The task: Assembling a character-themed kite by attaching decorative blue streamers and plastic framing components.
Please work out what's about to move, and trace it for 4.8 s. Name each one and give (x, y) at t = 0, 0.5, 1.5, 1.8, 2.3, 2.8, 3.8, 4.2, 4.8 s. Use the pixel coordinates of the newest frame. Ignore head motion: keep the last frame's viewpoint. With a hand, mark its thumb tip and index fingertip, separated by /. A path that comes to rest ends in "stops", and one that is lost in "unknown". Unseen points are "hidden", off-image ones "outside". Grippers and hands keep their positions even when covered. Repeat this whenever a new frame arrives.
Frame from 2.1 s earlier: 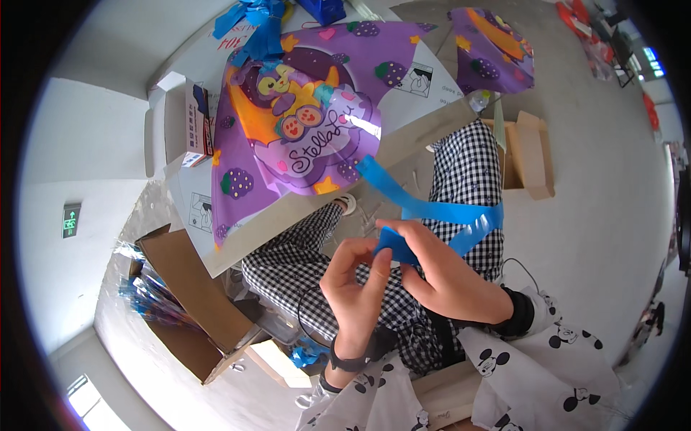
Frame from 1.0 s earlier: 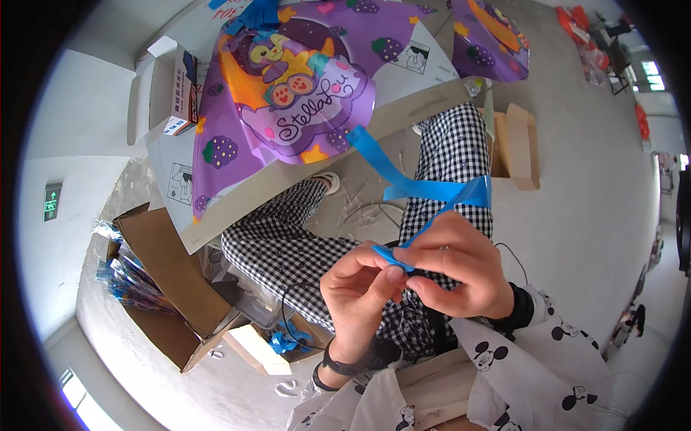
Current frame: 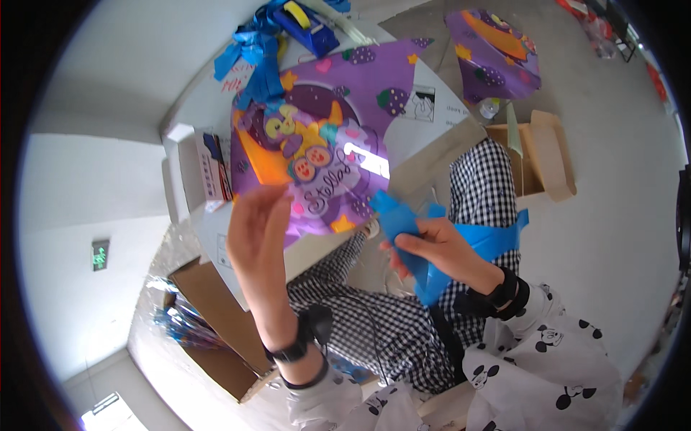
wide blue streamer: (416, 256) (433, 210) (431, 208) (429, 210) (395, 242) (364, 235) stops
piece of clear tape: hidden hidden (297, 47) (301, 70) (304, 129) (313, 217) hidden hidden hidden
left hand: (279, 201)/(281, 190) (291, 37)/(288, 45) (299, 45)/(300, 48) (300, 61)/(298, 65) (170, 267)/(157, 255) (335, 227)/(316, 215) (344, 221)/(324, 210) (348, 222)/(324, 209) (352, 224)/(325, 209)
right hand: (402, 246)/(384, 256) (426, 204)/(414, 212) (422, 202)/(410, 208) (420, 205)/(409, 212) (389, 241)/(391, 243) (364, 232)/(374, 228) (366, 229)/(364, 223) (364, 231)/(362, 223) (366, 236)/(362, 222)

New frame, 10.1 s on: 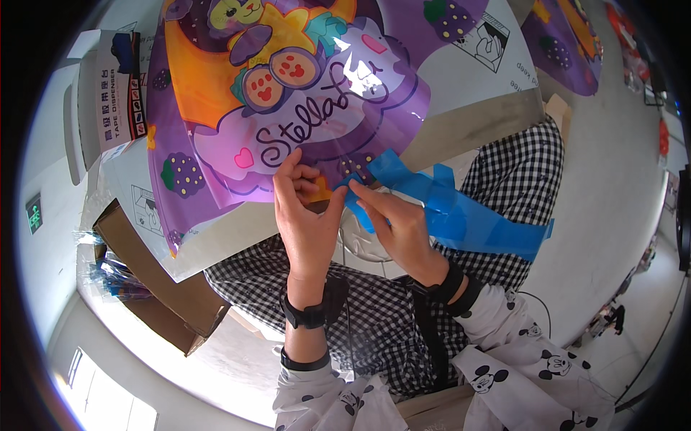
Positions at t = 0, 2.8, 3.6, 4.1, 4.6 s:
piece of clear tape: hidden (292, 144) (306, 160) (313, 175) (331, 188)
left hand: (343, 190)/(303, 153) (308, 169)/(290, 147) (317, 180)/(313, 175) (315, 197)/(312, 181) (323, 186)/(320, 182)

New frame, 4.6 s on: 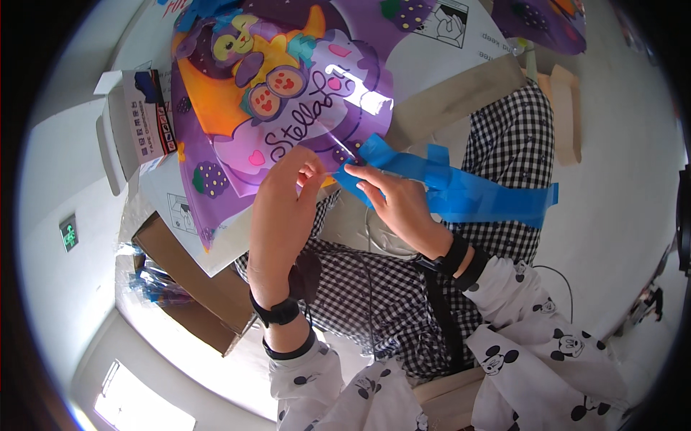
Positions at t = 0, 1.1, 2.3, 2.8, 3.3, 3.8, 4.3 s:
wide blue streamer: (350, 182) (357, 185) (361, 191) (358, 189) (356, 181) (369, 183) (407, 196)
piece of clear tape: (326, 173) (346, 159) hidden hidden hidden hidden hidden
left hand: (319, 173)/(316, 169) (332, 164)/(338, 145) (337, 162)/(339, 143) (331, 158)/(330, 137) (333, 162)/(300, 130) (335, 155)/(302, 131) (383, 173)/(351, 141)
right hand: (364, 185)/(351, 165) (365, 185)/(354, 168) (365, 186)/(355, 170) (363, 186)/(353, 167) (367, 196)/(360, 153) (388, 210)/(387, 163) (381, 164)/(367, 130)

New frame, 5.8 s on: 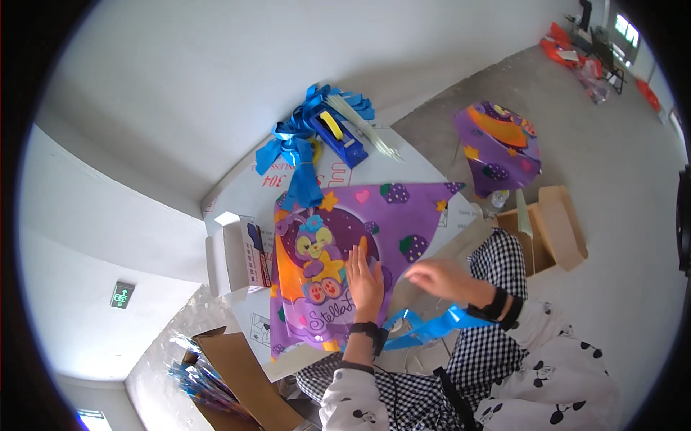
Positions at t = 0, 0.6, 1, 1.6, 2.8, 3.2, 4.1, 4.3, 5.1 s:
bundle of blue streamers: (307, 110) (307, 110) (312, 117) (253, 116) (299, 119) (301, 115) (305, 114) (306, 113) (301, 117)
narrow blue streamer: hidden hidden hidden (350, 57) (349, 188) stops
left hand: (376, 265)/(360, 249) (375, 270)/(359, 255) (383, 273)/(369, 258) (381, 272)/(367, 256) (384, 274)/(371, 259) stops
right hand: (412, 281)/(408, 277) (310, 172)/(313, 158) (303, 136)/(314, 135) (328, 58)/(319, 55) (288, 138)/(288, 132) (296, 137)/(303, 131) (295, 128)/(295, 119) (297, 124)/(298, 116) (297, 123)/(301, 118)

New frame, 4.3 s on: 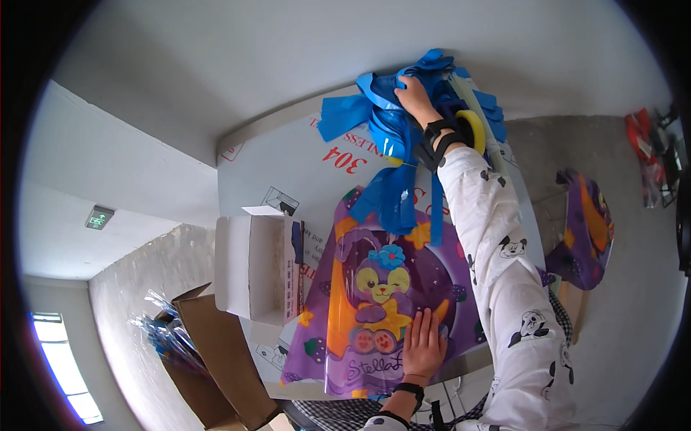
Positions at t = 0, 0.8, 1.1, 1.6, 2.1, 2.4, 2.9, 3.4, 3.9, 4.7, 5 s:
bundle of blue streamers: (413, 80) (408, 83) (406, 85) (399, 88) (417, 20) (664, 147) hidden outside outside outside outside
narrow blue streamer: (437, 210) (437, 210) (437, 210) (437, 210) (420, 123) (491, 33) (528, 327) (499, 410) (491, 408) (500, 316) (496, 253)
right hand: (392, 86)/(396, 76) (397, 87)/(403, 82) (377, 108)/(393, 94) (381, 99)/(398, 84) outside unknown

